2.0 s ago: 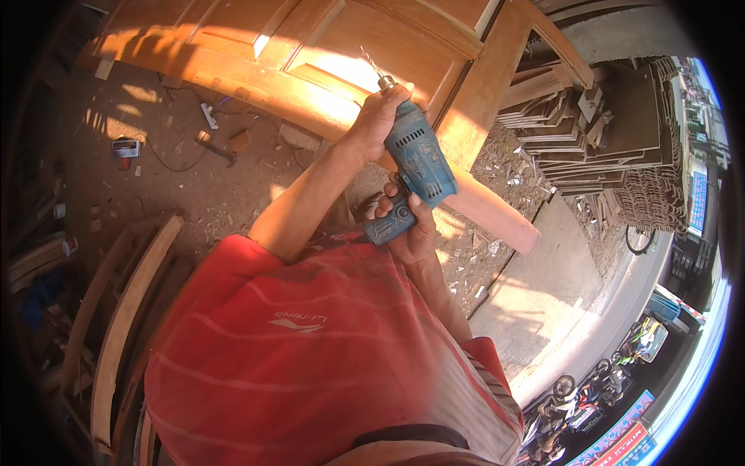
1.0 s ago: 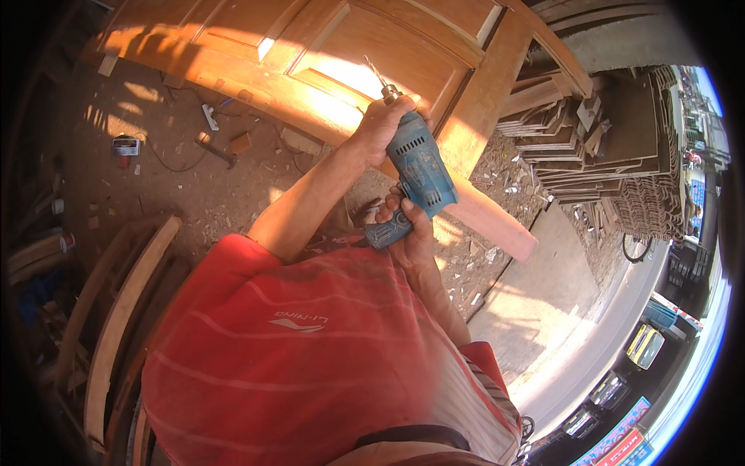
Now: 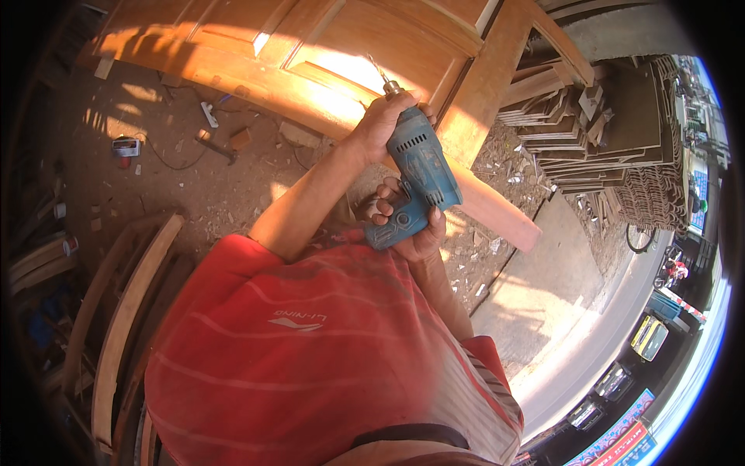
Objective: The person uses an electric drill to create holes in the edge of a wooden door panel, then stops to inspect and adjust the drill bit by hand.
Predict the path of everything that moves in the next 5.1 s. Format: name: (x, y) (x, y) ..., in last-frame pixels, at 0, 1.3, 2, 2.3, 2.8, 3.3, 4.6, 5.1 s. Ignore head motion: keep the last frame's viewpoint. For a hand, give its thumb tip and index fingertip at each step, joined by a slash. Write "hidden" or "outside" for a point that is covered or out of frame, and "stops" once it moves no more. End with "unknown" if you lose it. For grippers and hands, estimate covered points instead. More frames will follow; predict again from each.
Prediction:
teal electric drill: (421, 163) (416, 158) (413, 161) (413, 162) (415, 159) (414, 158) (430, 187) (405, 149)
metal twist drill bit: (378, 69) (377, 66) (364, 64) (366, 62) (368, 61) (367, 60) (422, 78) (341, 59)
left hand: (415, 95)/(421, 104) (407, 87)/(419, 104) (402, 85)/(409, 99) (406, 86)/(413, 101) (408, 86)/(412, 93) (407, 86)/(411, 94) (456, 122)/(454, 131) (383, 74)/(390, 85)
right hand: (437, 208)/(398, 177) (436, 217)/(388, 183) (400, 201)/(385, 180) (402, 202)/(386, 180) (403, 199)/(387, 180) (403, 196)/(387, 178) (425, 85)/(433, 96) (442, 196)/(418, 185)

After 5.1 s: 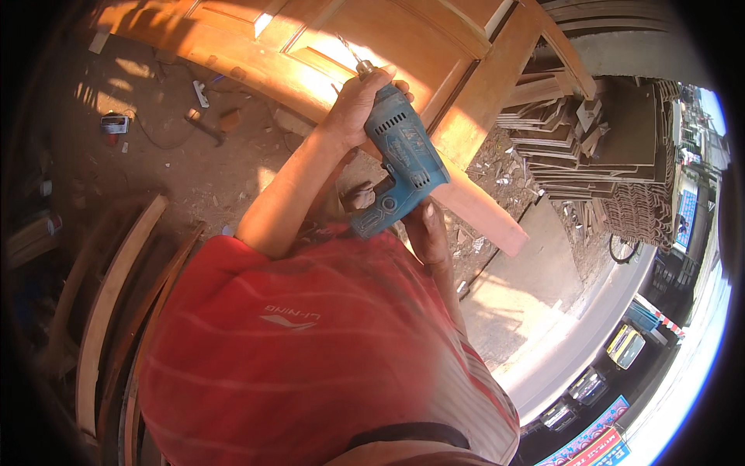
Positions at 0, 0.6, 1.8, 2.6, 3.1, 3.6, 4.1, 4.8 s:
teal electric drill: (405, 147) (408, 161) (409, 158) (410, 169) (422, 188) (421, 186) (392, 139) (400, 156)
metal twist drill bit: (348, 48) (357, 52) (360, 52) (374, 64) (416, 70) (416, 69) (318, 43) (338, 52)
left hand: (391, 68)/(396, 80) (401, 79)/(407, 92) (406, 79)/(409, 92) (419, 99)/(419, 113) (447, 125)/(445, 127) (446, 121)/(441, 127) (368, 60)/(369, 67) (386, 77)/(390, 87)
right hand: (439, 198)/(413, 183) (391, 205)/(381, 187) (393, 201)/(381, 189) (443, 220)/(433, 214) (408, 78)/(430, 84) (417, 76)/(434, 82) (380, 203)/(368, 187) (417, 212)/(371, 170)

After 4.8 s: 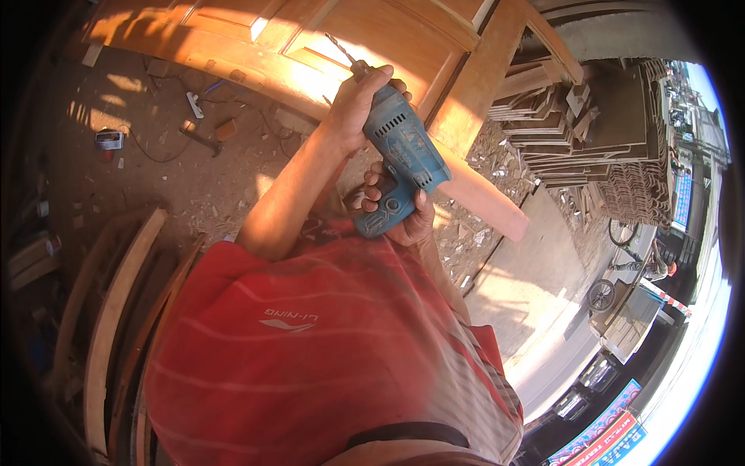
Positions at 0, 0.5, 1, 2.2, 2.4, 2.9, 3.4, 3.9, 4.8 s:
teal electric drill: (404, 144) (389, 142) (392, 143) (386, 146) (389, 147) (408, 150) stops
metal twist drill bit: (340, 48) (342, 47) (353, 48) (344, 54) (351, 54) (364, 54) (364, 56) (359, 56) (366, 56)
left hand: (386, 70)/(390, 80) (368, 69)/(366, 77) (375, 70)/(370, 77) (372, 75)/(370, 81) (377, 76)/(374, 82) (403, 83)/(407, 96) (404, 81)/(405, 90) (401, 82)/(401, 90) (404, 80)/(409, 90)
right hand: (425, 196)/(376, 161) (402, 184)/(376, 159) (400, 189)/(374, 161) (380, 186)/(365, 169) (383, 187)/(369, 169) (399, 194)/(379, 179) (405, 193)/(381, 173) (407, 192)/(381, 169) (434, 197)/(392, 160)

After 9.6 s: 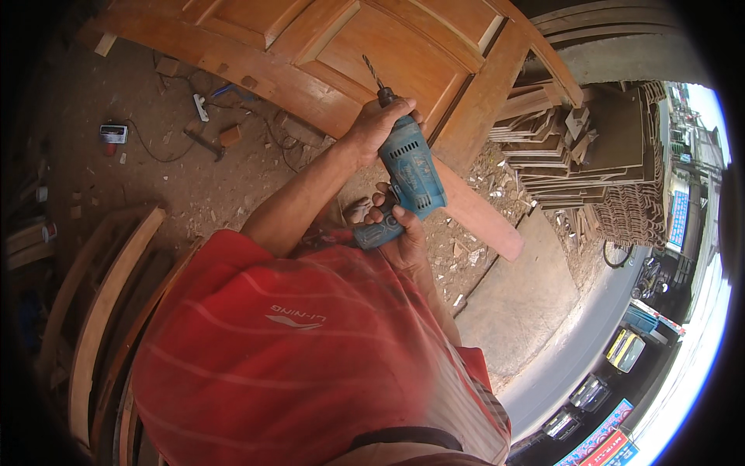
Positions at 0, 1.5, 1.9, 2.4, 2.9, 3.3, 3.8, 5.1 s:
left hand: (412, 100)/(413, 112) (416, 99)/(414, 106) (415, 96)/(419, 106) (411, 91)/(405, 104) (416, 95)/(410, 107) (417, 92)/(411, 107) (400, 91)/(405, 107) (404, 93)/(392, 117)
right hand: (398, 208)/(381, 186) (393, 191)/(389, 187) (406, 200)/(388, 186) (398, 202)/(379, 185) (397, 204)/(379, 188) (396, 210)/(379, 188) (398, 211)/(379, 188) (409, 225)/(376, 191)

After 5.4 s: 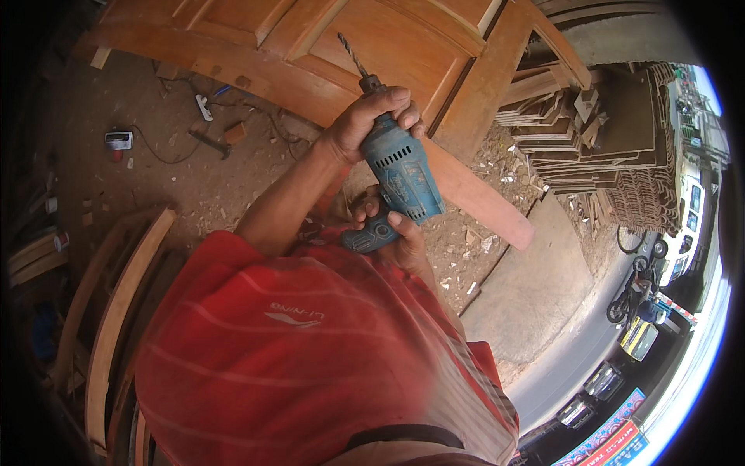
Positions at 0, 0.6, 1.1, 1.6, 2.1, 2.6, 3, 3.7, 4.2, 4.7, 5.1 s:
teal electric drill: (400, 171) (403, 173) (406, 172) (408, 171) (411, 227) (360, 252) (267, 261) (167, 235) (113, 191) (87, 182) (84, 187)
metal twist drill bit: (352, 55) (357, 53) (363, 52) (375, 60) (406, 112) (341, 148) (210, 185) (105, 210) (65, 172) (100, 65) hidden
left hand: (397, 88)/(387, 115) (413, 103)/(395, 117) (414, 97)/(399, 113) (403, 100)/(415, 105) (432, 191)/(422, 168) (378, 221)/(370, 194) (268, 240)/(257, 210) (149, 218)/(145, 208) (101, 170)/(100, 165) (80, 171)/(81, 162) (75, 182)/(75, 178)
right hand: (398, 217)/(371, 187) (396, 214)/(374, 197) (401, 212)/(379, 192) (398, 219)/(375, 189) (409, 127)/(413, 130) (330, 159)/(347, 170) (211, 196)/(219, 199) (102, 213)/(108, 204) (67, 175)/(73, 165) (97, 75)/(108, 73) (235, 12)/(253, 10)

